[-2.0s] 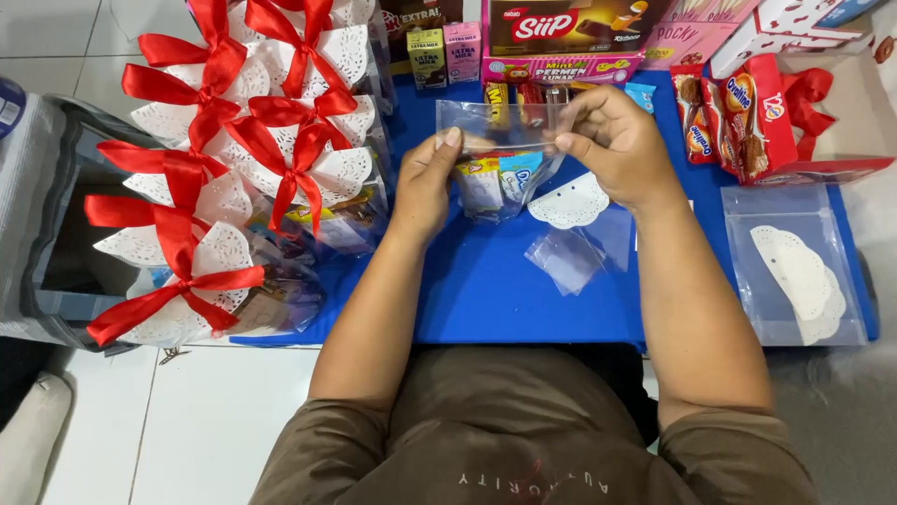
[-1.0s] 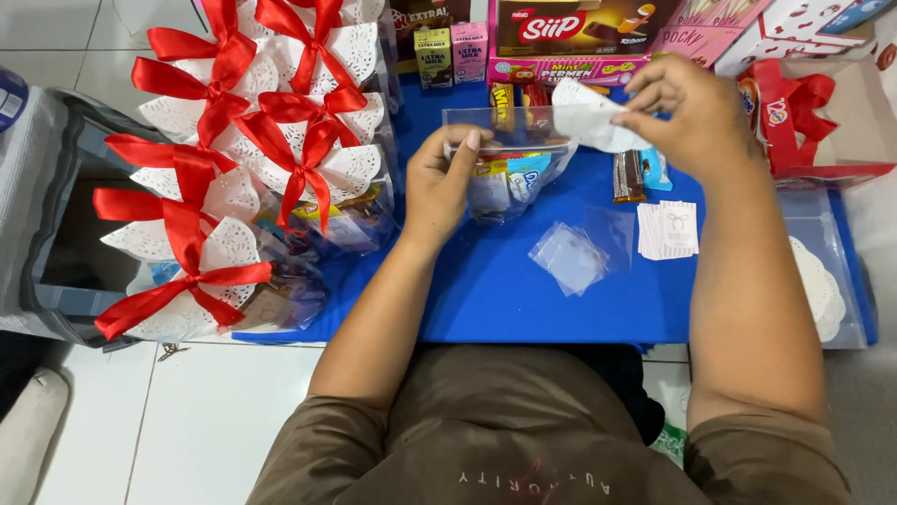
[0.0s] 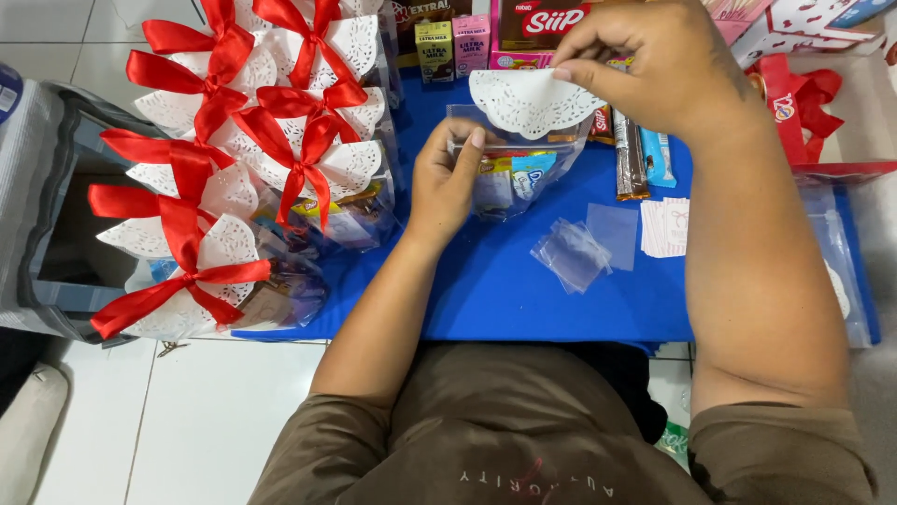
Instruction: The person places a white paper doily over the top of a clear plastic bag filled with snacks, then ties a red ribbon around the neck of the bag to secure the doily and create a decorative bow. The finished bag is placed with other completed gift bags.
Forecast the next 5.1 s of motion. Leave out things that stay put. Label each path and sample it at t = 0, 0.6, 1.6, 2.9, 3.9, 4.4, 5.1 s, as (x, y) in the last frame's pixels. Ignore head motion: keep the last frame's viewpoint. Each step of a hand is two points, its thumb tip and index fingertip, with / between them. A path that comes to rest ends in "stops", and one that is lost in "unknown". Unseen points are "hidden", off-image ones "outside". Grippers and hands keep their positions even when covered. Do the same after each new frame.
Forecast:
folded white paper doily: (535, 101) (512, 128) (518, 131) (519, 127) (521, 128) (615, 36) (516, 92)
left hand: (479, 133)/(488, 144) (479, 130)/(447, 85) (481, 124)/(480, 124) (481, 133)/(457, 95) (483, 167)/(479, 117) (497, 149)/(467, 95) (496, 143)/(471, 91)
right hand: (556, 67)/(560, 60) (531, 139)/(521, 97) (561, 112)/(552, 99) (563, 135)/(560, 90) (562, 122)/(567, 72) (613, 5)/outside (533, 28)/(559, 68)

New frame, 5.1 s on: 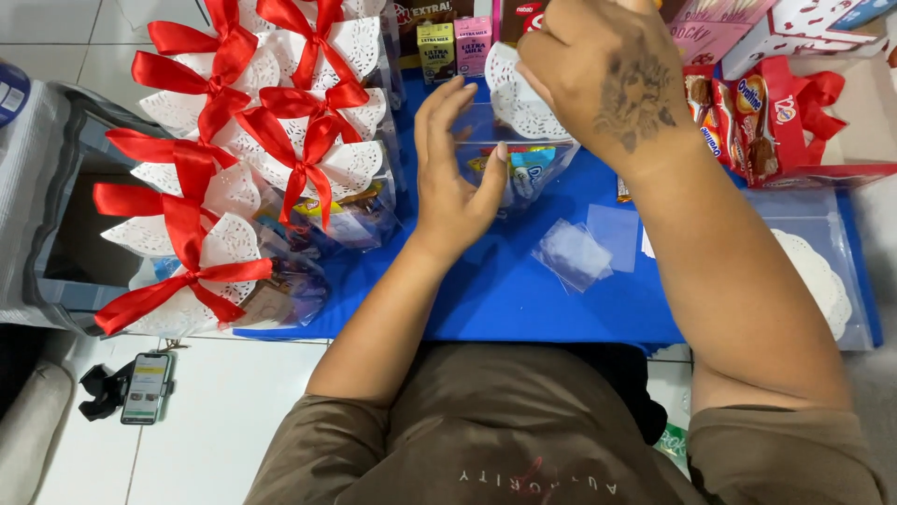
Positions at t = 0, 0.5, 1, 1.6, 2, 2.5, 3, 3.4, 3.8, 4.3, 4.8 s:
folded white paper doily: (519, 93) (498, 112) (540, 110) (520, 128) (515, 132) (514, 131) (521, 126) stops
left hand: (498, 144)/(473, 91) (487, 121)/(484, 100) (483, 118)/(482, 100) (476, 115)/(473, 113) (470, 115)/(469, 115) (472, 117)/(471, 117) (491, 179)/(429, 120) (478, 233)/(467, 230) (498, 244)/(493, 249) (498, 246)/(493, 250) (523, 244)/(532, 242)
right hand: (536, 29)/(562, 69) (498, 117)/(509, 109) (597, 79)/(588, 70) (556, 163)/(559, 109) (565, 104)/(559, 93) (562, 102)/(556, 90) (657, 95)/(650, 72) (637, 181)/(633, 164) (790, 116)/(784, 105) (818, 61)/(801, 69) (727, 117)/(738, 76)

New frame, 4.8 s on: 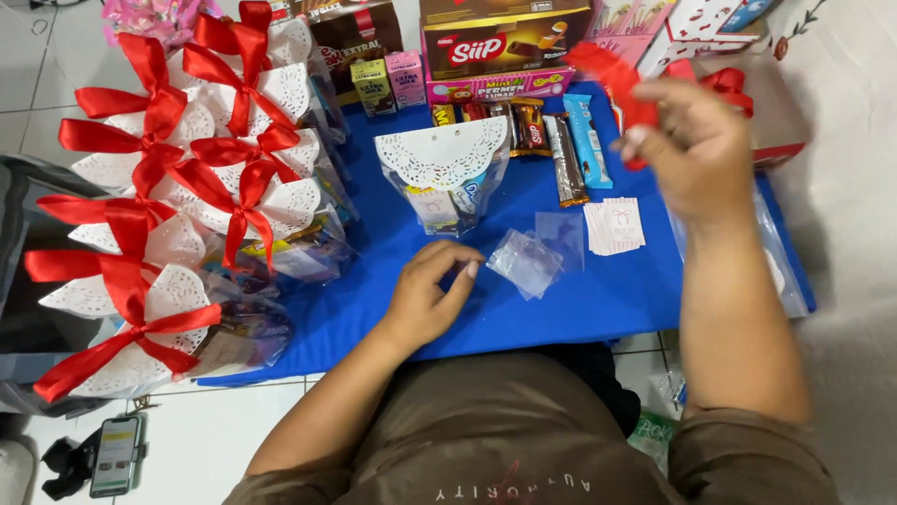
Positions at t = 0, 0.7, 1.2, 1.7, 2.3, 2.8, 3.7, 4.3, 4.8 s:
red satin ribbon: (626, 98) (500, 259) (505, 257) (501, 249) (509, 263) stops
left hand: (471, 266)/(481, 263) (484, 231)/(475, 197) (494, 245)/(488, 217) (479, 235)/(470, 233) (476, 237)/(471, 234) (475, 230)/(474, 229) (474, 232)/(475, 225) stops
right hand: (635, 132)/(637, 97) (495, 262)/(496, 224) (496, 228)/(493, 223) (478, 258)/(482, 193) (484, 236)/(481, 219) (485, 221)/(485, 215) (483, 224)/(477, 213) (485, 215)/(472, 222) (484, 214)/(479, 219)

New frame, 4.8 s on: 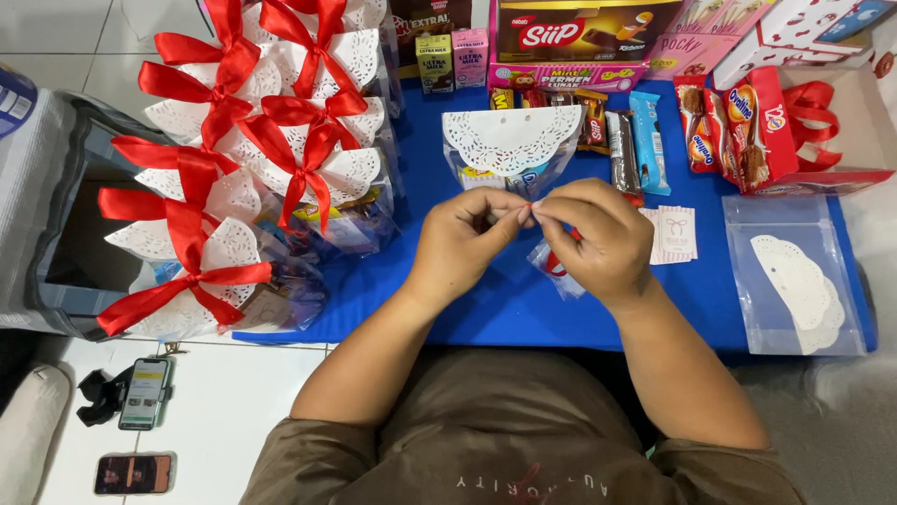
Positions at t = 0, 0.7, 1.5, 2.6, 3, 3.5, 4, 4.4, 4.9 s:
clear plastic bag of snacks: (510, 167) (510, 167) (511, 182) (519, 184) (515, 187) (512, 192) stops
folded white paper doily: (512, 139) (512, 139) (512, 139) (530, 143) (515, 150) (505, 153) stops
red satin ribbon: (556, 257) (555, 254) (553, 252) (573, 239) (555, 161) (545, 161) stops
left hand: (528, 215)/(529, 205) (529, 212)/(530, 206) (496, 211)/(456, 195) (509, 134)/(510, 128) (509, 140)/(513, 131) (509, 146)/(510, 136) (471, 134)/(510, 136) (507, 134)/(513, 123) (514, 142)/(517, 136)
right hand: (541, 200)/(535, 205) (539, 204)/(536, 201) (554, 191)/(554, 189) (570, 146)/(573, 148) (532, 137)/(532, 137) (526, 134)/(529, 136) stops

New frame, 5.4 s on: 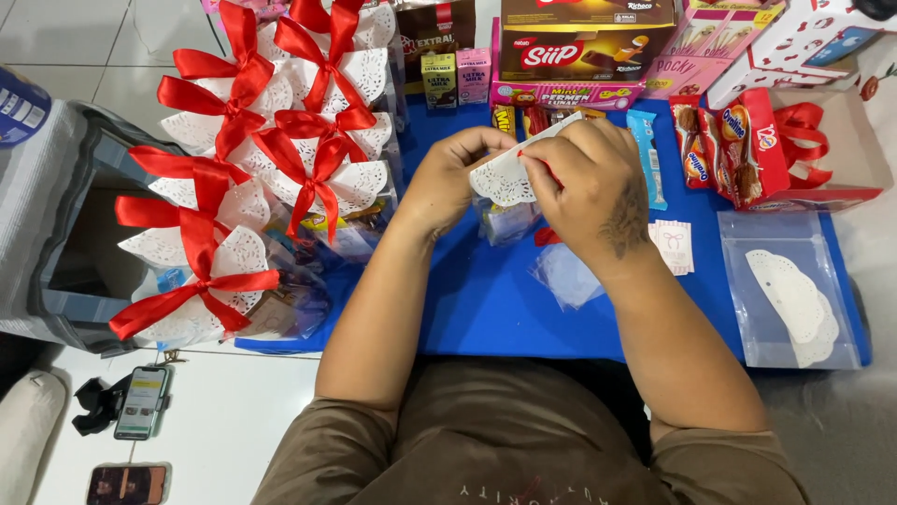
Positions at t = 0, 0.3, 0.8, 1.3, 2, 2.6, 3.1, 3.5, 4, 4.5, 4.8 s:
clear plastic bag of snacks: (510, 201) (510, 202) (509, 207) (514, 202) (516, 194) (530, 196) (514, 203) (513, 183) (534, 178) stops
folded white paper doily: (512, 170) (512, 172) (508, 178) (511, 182) (519, 158) (540, 157) (515, 184) (528, 151) (544, 146) stops
red satin ribbon: (552, 175) (552, 170) (544, 175) (518, 155) (525, 184) (526, 152) (515, 165) (550, 185) (544, 176) (544, 180) (545, 184)
left hand: (519, 155)/(521, 147) (518, 152)/(520, 147) (512, 151)/(516, 155) (468, 128)/(471, 135) (510, 272)/(473, 208) (538, 244)/(514, 142) (492, 240)/(470, 183) (468, 177)/(478, 183) (483, 163)/(477, 151) (537, 243)/(537, 211) (543, 238)/(546, 217)
right hand: (531, 147)/(530, 152) (531, 149)/(531, 151) (523, 182)/(513, 150) (521, 184)/(523, 163) (562, 181)/(565, 174) (539, 218)/(536, 217) (562, 144)/(551, 125) (586, 137)/(577, 145) (607, 167)/(619, 157) (544, 227)/(565, 198) (554, 230)/(560, 209)

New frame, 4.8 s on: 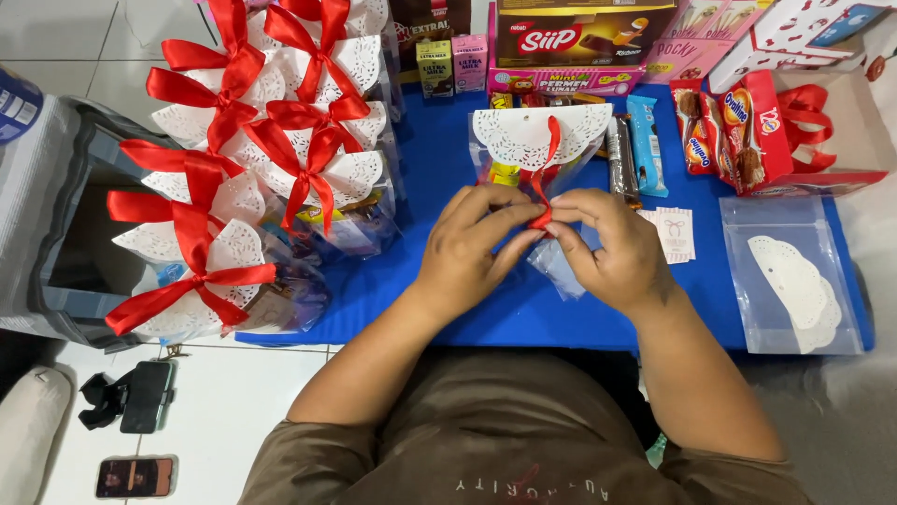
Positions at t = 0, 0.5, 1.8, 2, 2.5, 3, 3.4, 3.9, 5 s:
clear plastic bag of snacks: (530, 166) (530, 166) (530, 166) (530, 166) (530, 166) (530, 166) (530, 166) (530, 166) (531, 191)
red satin ribbon: (544, 175) (556, 165) (556, 142) (555, 148) (560, 138) (559, 135) (558, 138) (560, 136) (572, 154)
left hand: (541, 230)/(544, 209) (540, 193)/(542, 186) (528, 163)/(532, 157) (532, 168)/(535, 160) (532, 166)/(535, 159) (533, 166)/(533, 156) (536, 168)/(537, 157) (532, 162)/(534, 158) (520, 140)/(520, 142)
right hand: (553, 222)/(558, 201) (544, 191)/(550, 159) (546, 155)/(532, 164) (545, 164)/(543, 148) (549, 147)/(540, 166) (546, 154)/(542, 165) (545, 152)/(545, 157) (544, 149)/(540, 165) (553, 137)/(554, 141)

